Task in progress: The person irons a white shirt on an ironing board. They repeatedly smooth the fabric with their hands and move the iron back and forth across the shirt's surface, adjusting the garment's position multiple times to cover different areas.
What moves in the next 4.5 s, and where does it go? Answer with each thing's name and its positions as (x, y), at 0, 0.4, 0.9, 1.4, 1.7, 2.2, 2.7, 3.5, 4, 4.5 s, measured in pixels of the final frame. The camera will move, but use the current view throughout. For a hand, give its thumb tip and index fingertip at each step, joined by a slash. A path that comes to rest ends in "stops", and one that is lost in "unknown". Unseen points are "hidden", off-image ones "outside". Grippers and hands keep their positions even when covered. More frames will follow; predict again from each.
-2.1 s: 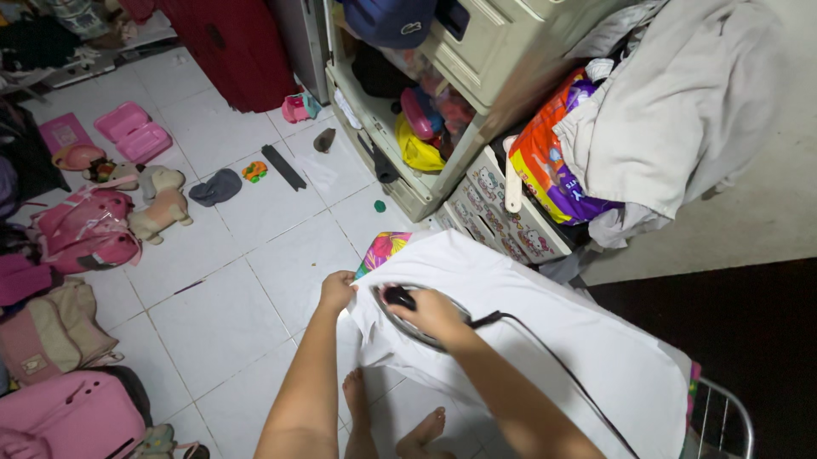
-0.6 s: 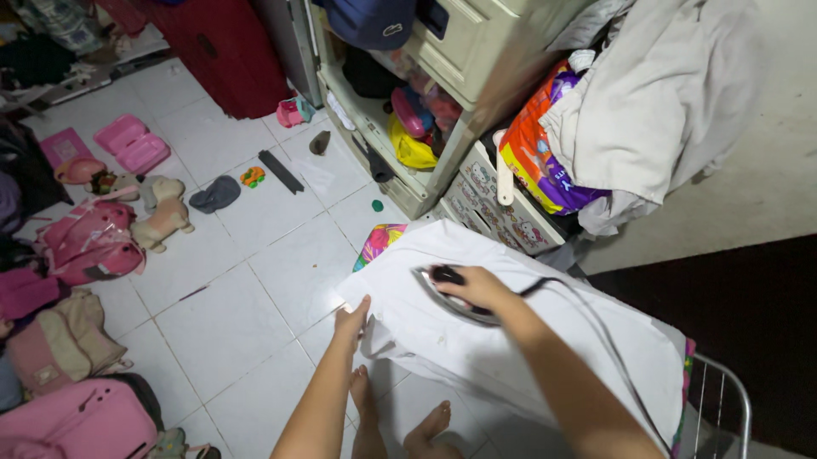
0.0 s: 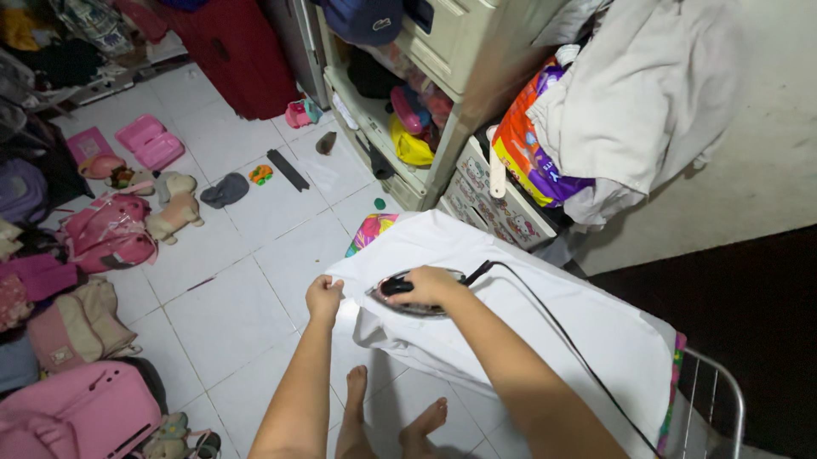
clothes iron with black handle: (414, 292) (502, 300) (475, 320) (461, 310) (474, 310) (455, 294) (431, 275) (438, 298) (436, 294) (478, 300)
white shirt: (511, 319) (493, 312) (503, 317) (502, 315) (507, 308) (504, 311) (507, 321) (502, 328) (494, 325) (488, 312)
left hand: (342, 282)/(338, 283) (363, 287)/(358, 287) (357, 280)/(353, 275) (352, 281)/(347, 276) (353, 252)/(351, 242) (381, 232)/(376, 227) (370, 255)/(363, 251) (365, 296)/(361, 299) (356, 294)/(351, 292) (394, 294)/(392, 272)
right hand: (391, 306)/(411, 294) (491, 294)/(496, 298) (452, 315)/(472, 317) (442, 301)/(459, 301) (456, 300)/(471, 299) (439, 283)/(454, 294) (410, 261)/(426, 264) (420, 322)/(441, 306) (444, 315)/(441, 301) (484, 314)/(480, 306)

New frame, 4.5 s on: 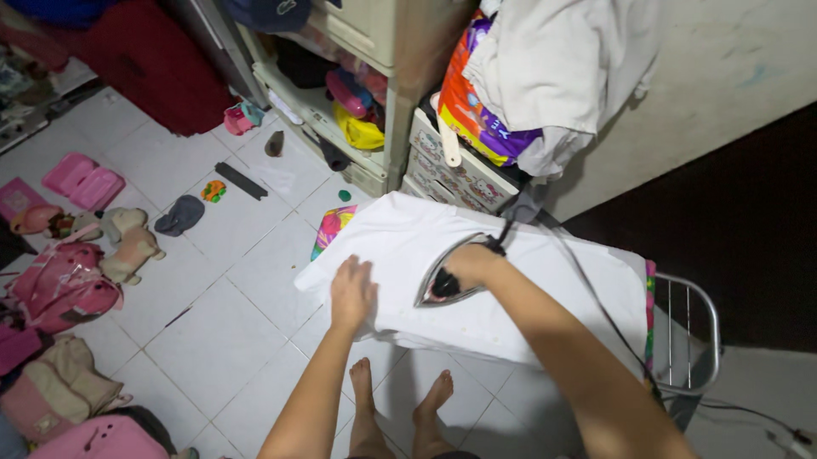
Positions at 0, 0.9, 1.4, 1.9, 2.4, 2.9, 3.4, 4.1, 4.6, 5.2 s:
clothes iron with black handle: (454, 272) (486, 282) (511, 283) (498, 299) (551, 295) (566, 296) (487, 245) (596, 282) (473, 235) (565, 273)
left hand: (372, 286)/(365, 265) (415, 304)/(420, 268) (415, 305)/(421, 266) (413, 303)/(419, 266) (417, 303)/(423, 266) (430, 290)/(425, 249) (428, 291)/(421, 238) (429, 291)/(422, 238) (426, 287)/(422, 238) (435, 270)/(420, 240)
right hand: (463, 284)/(458, 277) (488, 300)/(490, 293) (507, 298)/(514, 290) (502, 309)/(500, 308) (557, 306)/(555, 305) (570, 306)/(563, 293) (484, 241)/(490, 242) (595, 277)/(600, 277) (474, 229)/(479, 229) (563, 268)/(568, 273)

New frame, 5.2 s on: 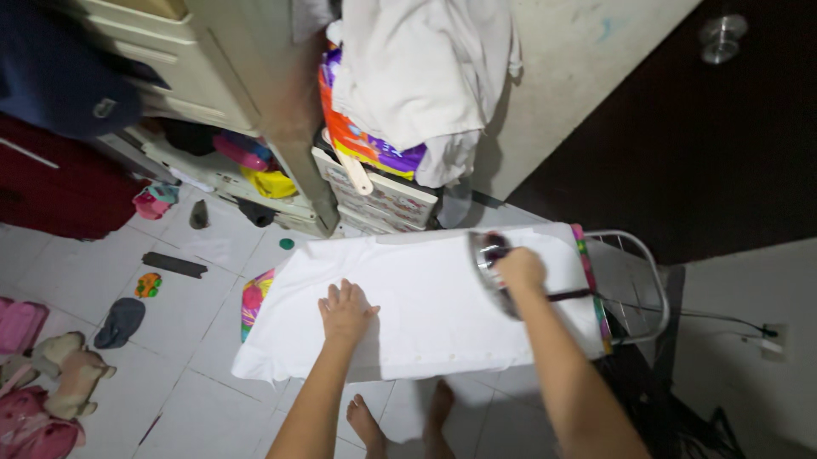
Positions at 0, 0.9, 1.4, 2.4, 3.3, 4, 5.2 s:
clothes iron with black handle: (502, 272) (461, 320) (534, 318) (567, 357) (533, 321) (513, 311) (454, 289)
left hand: (377, 310)/(354, 285) (385, 334)/(368, 302) (384, 350)/(372, 311) (425, 351)/(420, 300) (424, 352)/(419, 301) (383, 348)/(369, 310) (397, 347)/(366, 294)
right hand: (498, 268)/(505, 270) (466, 325)/(467, 321) (539, 333)/(534, 318) (566, 357)/(579, 355) (540, 332)/(537, 331) (517, 324)/(515, 317) (437, 272)/(448, 264)

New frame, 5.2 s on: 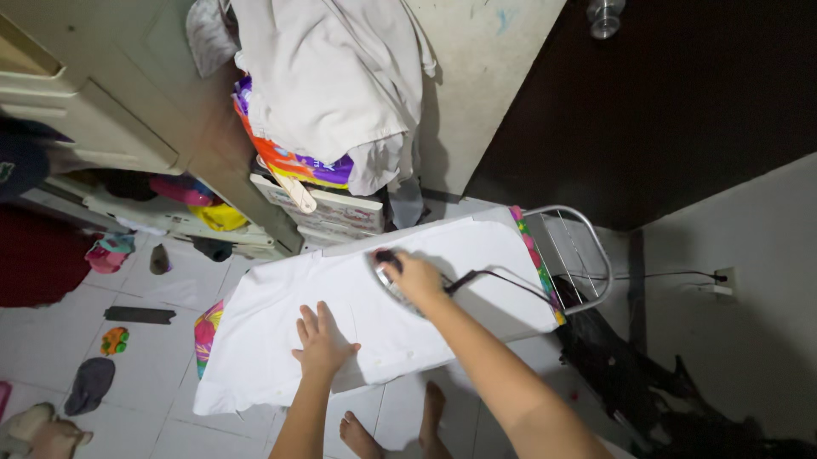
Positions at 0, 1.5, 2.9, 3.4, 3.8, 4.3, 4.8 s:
clothes iron with black handle: (403, 280) (577, 316) (478, 318) (465, 270) (504, 273) (374, 307) (318, 331)
white shirt: (370, 306) (373, 312) (377, 307) (373, 298) (374, 304) (382, 296) (390, 301)
left hand: (358, 349)/(319, 302) (458, 338)/(460, 332) (385, 261)/(383, 260) (361, 301)/(356, 268) (284, 306)/(281, 294) (274, 310)/(258, 289) (228, 331)/(222, 330)
right hand: (383, 267)/(395, 257) (595, 292)/(591, 312) (463, 305)/(471, 307) (457, 244)/(468, 259) (502, 245)/(508, 261) (351, 290)/(365, 293) (288, 319)/(305, 310)

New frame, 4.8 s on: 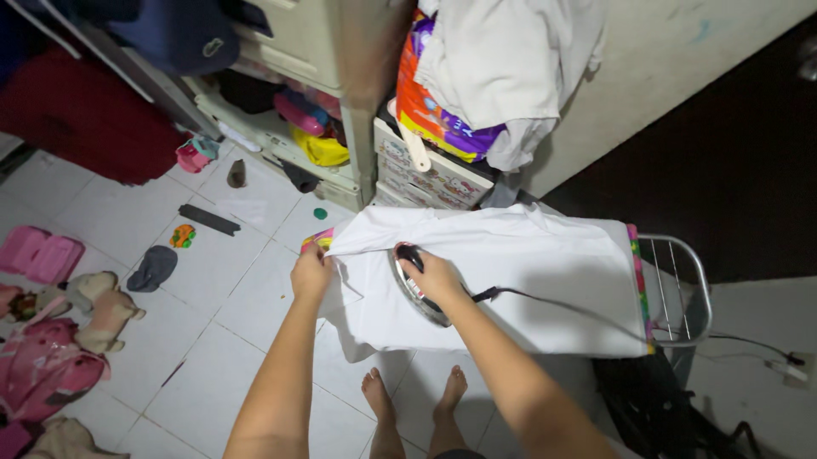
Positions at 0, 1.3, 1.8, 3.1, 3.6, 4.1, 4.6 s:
clothes iron with black handle: (421, 283) (543, 291) (617, 299) (615, 288) (505, 300) (404, 310) (375, 313)
white shirt: (472, 278) (456, 277) (456, 277) (456, 277) (462, 276) (465, 278) (468, 281)
left hand: (329, 258)/(323, 256) (414, 291)/(420, 272) (454, 281)/(467, 261) (448, 294)/(448, 253) (342, 304)/(316, 275) (312, 279)/(306, 276) (311, 276)/(308, 275)
right hand: (400, 264)/(411, 261) (541, 263)/(548, 273) (626, 271)/(628, 283) (628, 257)/(633, 274) (496, 283)/(503, 287) (375, 301)/(393, 300) (344, 314)/(359, 303)

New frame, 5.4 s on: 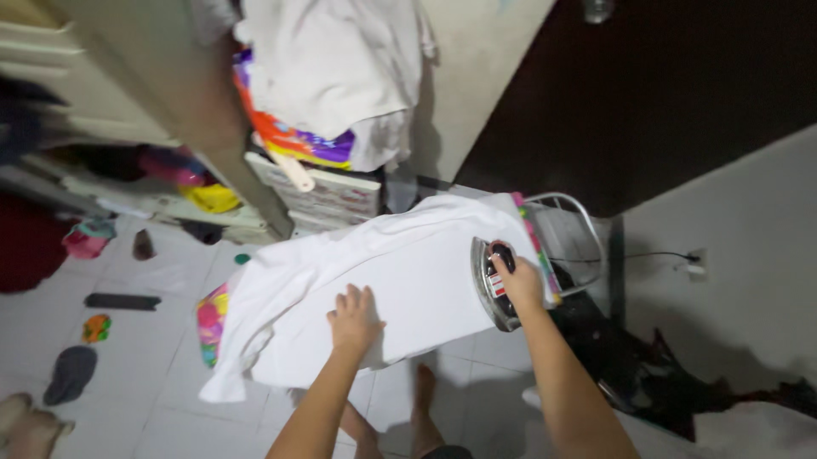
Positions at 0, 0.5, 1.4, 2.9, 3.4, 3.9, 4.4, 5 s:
clothes iron with black handle: (499, 282) (527, 260) (541, 246) (570, 234) stops
white shirt: (377, 287) (377, 287) (377, 287) (394, 288) (398, 289) (396, 269) (394, 284) (383, 288)
left hand: (381, 326)/(365, 288) (380, 333)/(367, 284) (378, 336)/(367, 285) (254, 326)/(239, 334) (241, 348)/(245, 344) (194, 248)/(199, 241) (228, 270)/(228, 254) (222, 292)/(207, 290)
right hand: (493, 257)/(505, 268) (522, 234)/(529, 246) (536, 219)/(545, 232) (504, 236)/(518, 208) (514, 226)/(520, 221) (540, 140)/(542, 141) (509, 180)/(512, 174) (515, 257)/(524, 253)

